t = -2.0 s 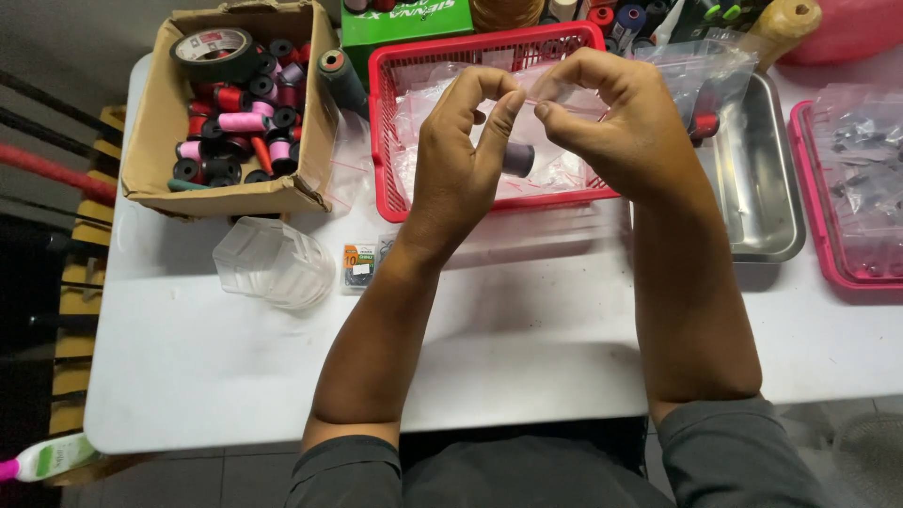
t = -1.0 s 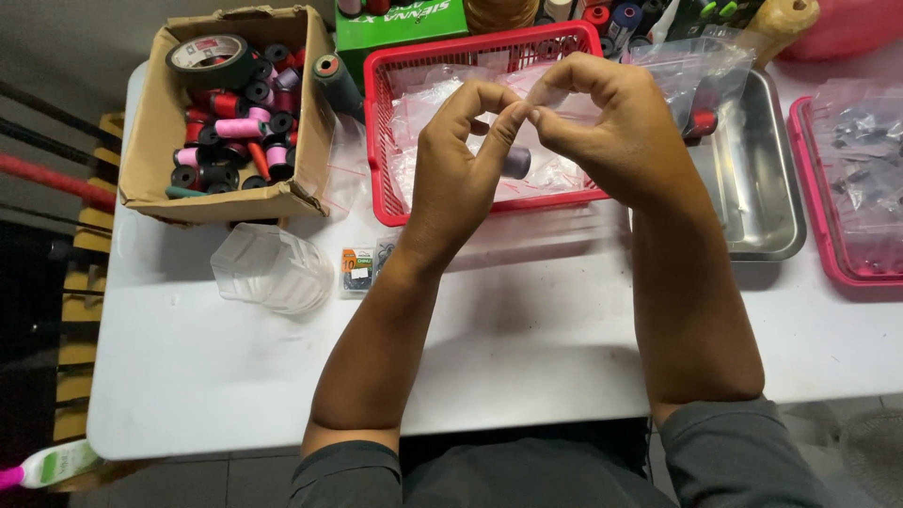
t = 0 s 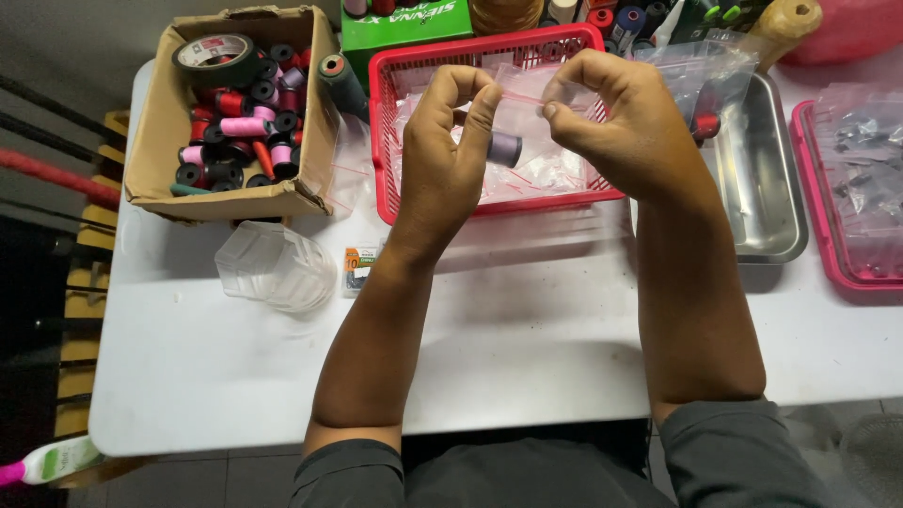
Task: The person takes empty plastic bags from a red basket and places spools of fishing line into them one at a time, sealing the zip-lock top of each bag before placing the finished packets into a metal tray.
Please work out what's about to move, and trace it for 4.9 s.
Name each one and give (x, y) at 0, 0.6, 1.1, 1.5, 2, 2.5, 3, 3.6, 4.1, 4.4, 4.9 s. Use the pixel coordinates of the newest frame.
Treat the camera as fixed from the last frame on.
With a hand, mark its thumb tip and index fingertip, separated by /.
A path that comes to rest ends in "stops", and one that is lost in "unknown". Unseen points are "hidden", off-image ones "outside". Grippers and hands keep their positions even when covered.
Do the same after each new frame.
clear zip bag with purple spool: (516, 124) (515, 137) (515, 130) (515, 128) (475, 102) (467, 98) (499, 113) (510, 131) (520, 135) (512, 127) (520, 135)
left hand: (491, 88)/(494, 104) (512, 112)/(492, 127) (499, 105)/(483, 120) (499, 106)/(479, 121) (451, 71)/(446, 81) (423, 75)/(417, 87) (447, 87)/(447, 99) (487, 112)/(467, 125) (495, 117)/(478, 127) (484, 112)/(472, 121) (493, 121)/(476, 131)
right hand: (551, 113)/(549, 112) (546, 121)/(548, 120) (551, 111)/(555, 114) (557, 108)/(561, 111) (566, 75)/(577, 79) (374, 302)/(349, 239) (369, 312)/(355, 261) (371, 312)/(397, 292) (375, 307)/(358, 246) (379, 296)/(366, 248) (373, 305)/(393, 285)

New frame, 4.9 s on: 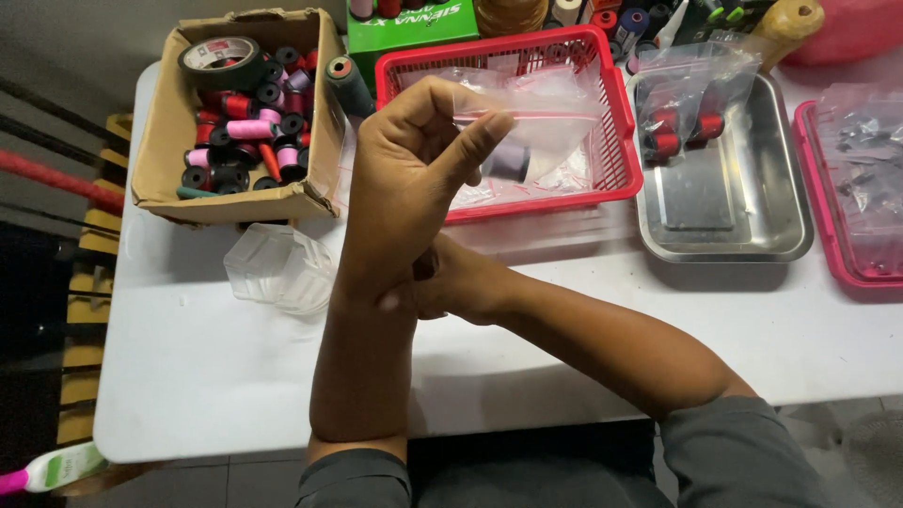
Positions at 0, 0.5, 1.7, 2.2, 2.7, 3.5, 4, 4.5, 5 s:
clear zip bag with purple spool: (533, 134) (533, 140) (524, 127) (568, 162) (660, 123) (660, 127) (728, 113) stops
left hand: (507, 120)/(489, 130) (505, 116)/(491, 129) (507, 114)/(490, 124) (580, 161)/(563, 164) (586, 167)/(593, 142) (603, 154)/(593, 157) (548, 130)/(545, 105) (556, 139)/(551, 118) (544, 186)/(547, 148)
right hand: (384, 306)/(402, 286) (382, 314)/(370, 263) (426, 303)/(490, 288) (587, 148)/(588, 146) (701, 78)/(696, 85) (691, 108)/(704, 104) (757, 110)/(743, 106) (746, 87)/(745, 57) (697, 170)/(695, 152)

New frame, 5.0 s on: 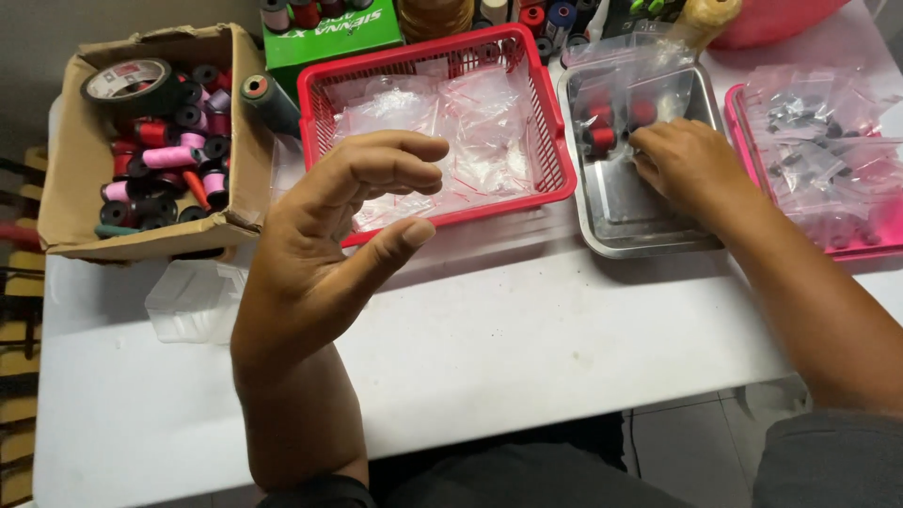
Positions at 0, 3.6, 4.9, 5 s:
clear zip bag with purple spool: (666, 99) (625, 118) stops
left hand: (425, 223)/(429, 181) (467, 265)/(469, 243) (446, 268)/(449, 253) (427, 254)/(427, 231)
right hand: (638, 162)/(635, 145) (726, 149)/(717, 113) (487, 88)/(483, 89) (501, 69)/(500, 82)

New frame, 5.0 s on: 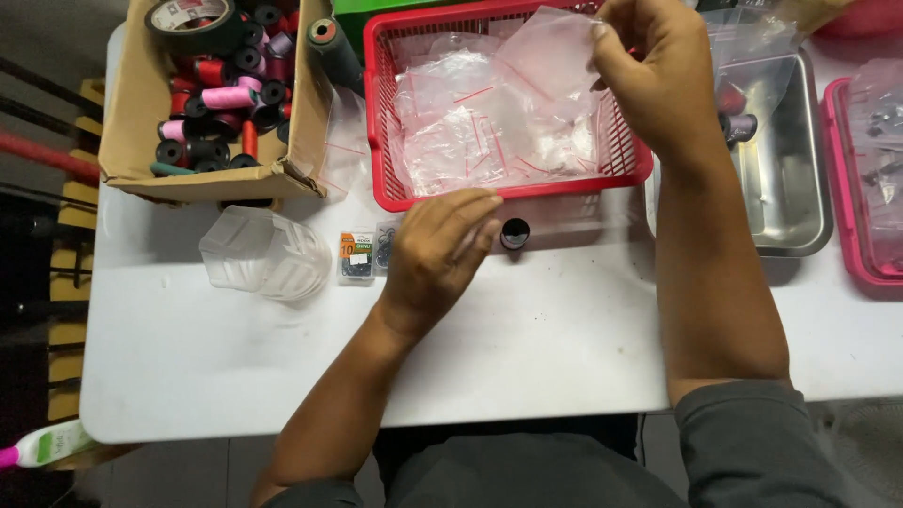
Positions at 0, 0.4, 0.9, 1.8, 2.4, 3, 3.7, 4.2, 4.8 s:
clear zip bag with red stripe: (547, 59) (550, 49) (575, 42) (488, 86) (497, 48) (527, 123) (510, 120) (534, 114) (535, 76)
left hand: (495, 224)/(498, 200) (523, 101)/(520, 78) (496, 109)/(482, 112) (489, 50)/(463, 104) (471, 52)/(468, 59) (566, 182)/(532, 40) (570, 159)/(533, 69) (571, 142)/(549, 62) (480, 72)/(468, 89)
right hand: (600, 29)/(597, 43) (607, 18)/(605, 26) outside (465, 125)/(502, 98) (552, 64)/(547, 60) (547, 77)/(584, 146) (568, 147)/(564, 100) (545, 138)/(545, 140) (601, 103)/(571, 116)

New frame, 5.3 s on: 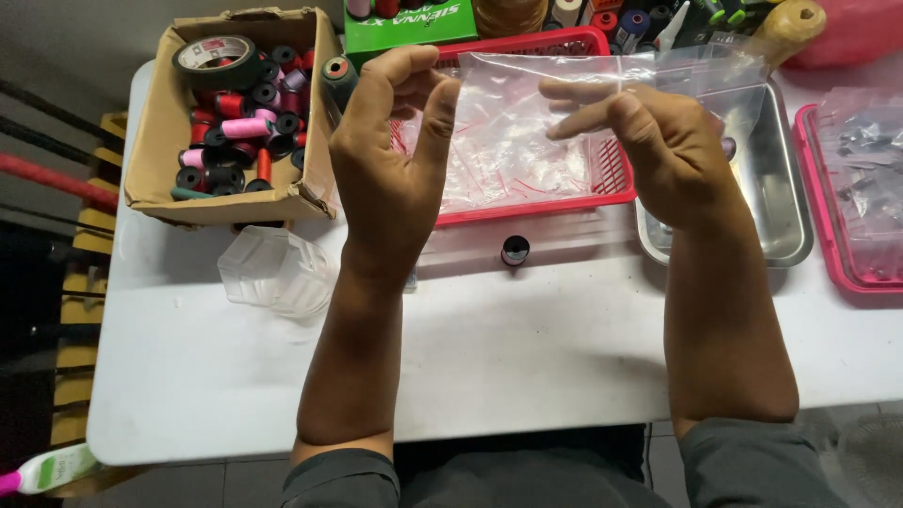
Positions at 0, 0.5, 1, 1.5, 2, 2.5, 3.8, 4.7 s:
clear zip bag with red stripe: (550, 102) (540, 150) (555, 130) (520, 151) (441, 162) (453, 166) (494, 173) (551, 175)
pink spool of line with black ends: (515, 251) (515, 251) (515, 251) (515, 251) (515, 251) (511, 235) (524, 125) (553, 172)
left hand: (452, 88)/(437, 60) (567, 174)/(542, 107) (539, 143)/(533, 150) (579, 184)/(533, 81) (442, 128)/(501, 76) (406, 92)/(512, 107) (481, 101)/(562, 138) (531, 120)/(576, 145)
right hand: (618, 104)/(560, 136) (537, 193)/(511, 193) (618, 130)/(606, 124) (535, 150)/(527, 165) (518, 267)/(520, 246) (518, 257)/(517, 254) (541, 162)/(539, 99) (560, 94)/(564, 95)

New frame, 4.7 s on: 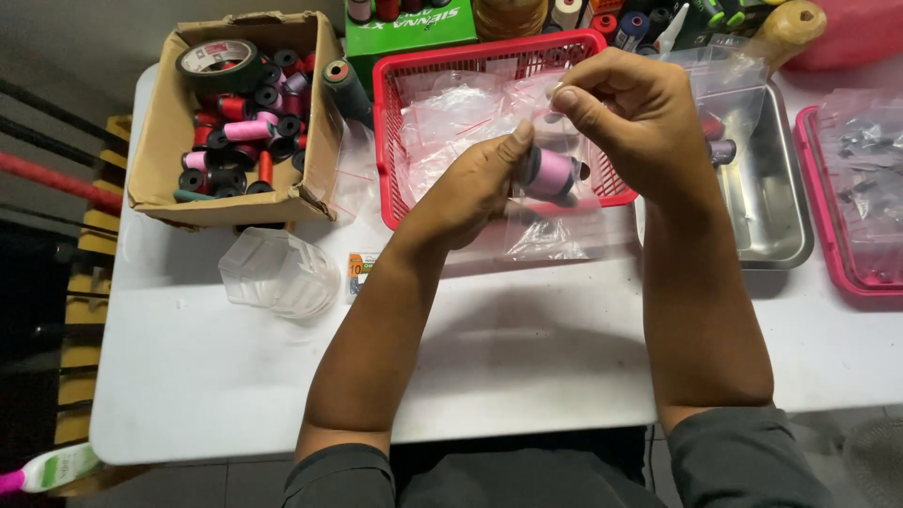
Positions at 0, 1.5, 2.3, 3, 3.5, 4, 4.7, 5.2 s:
clear zip bag with red stripe: (547, 176) (520, 106) (515, 111) (512, 111) (510, 109) (511, 110) (519, 131) (515, 144)
pink spool of line with black ends: (550, 174) (514, 159) (499, 129) (499, 129) (500, 123) (510, 125) (503, 149) (500, 170)
left hand: (527, 122)/(573, 147) (530, 134)/(525, 120) (481, 104)/(487, 100) (494, 113)/(499, 121) (484, 113)/(499, 118) (497, 125)/(496, 102) (516, 128)/(526, 120) (523, 129)/(524, 126)
right hand: (556, 96)/(560, 97) (593, 79)/(593, 8) (544, 91)/(527, 94) (550, 92)/(532, 88) (536, 108)/(525, 114) (550, 101)/(527, 111) (537, 125)/(544, 115) (530, 129)/(538, 122)

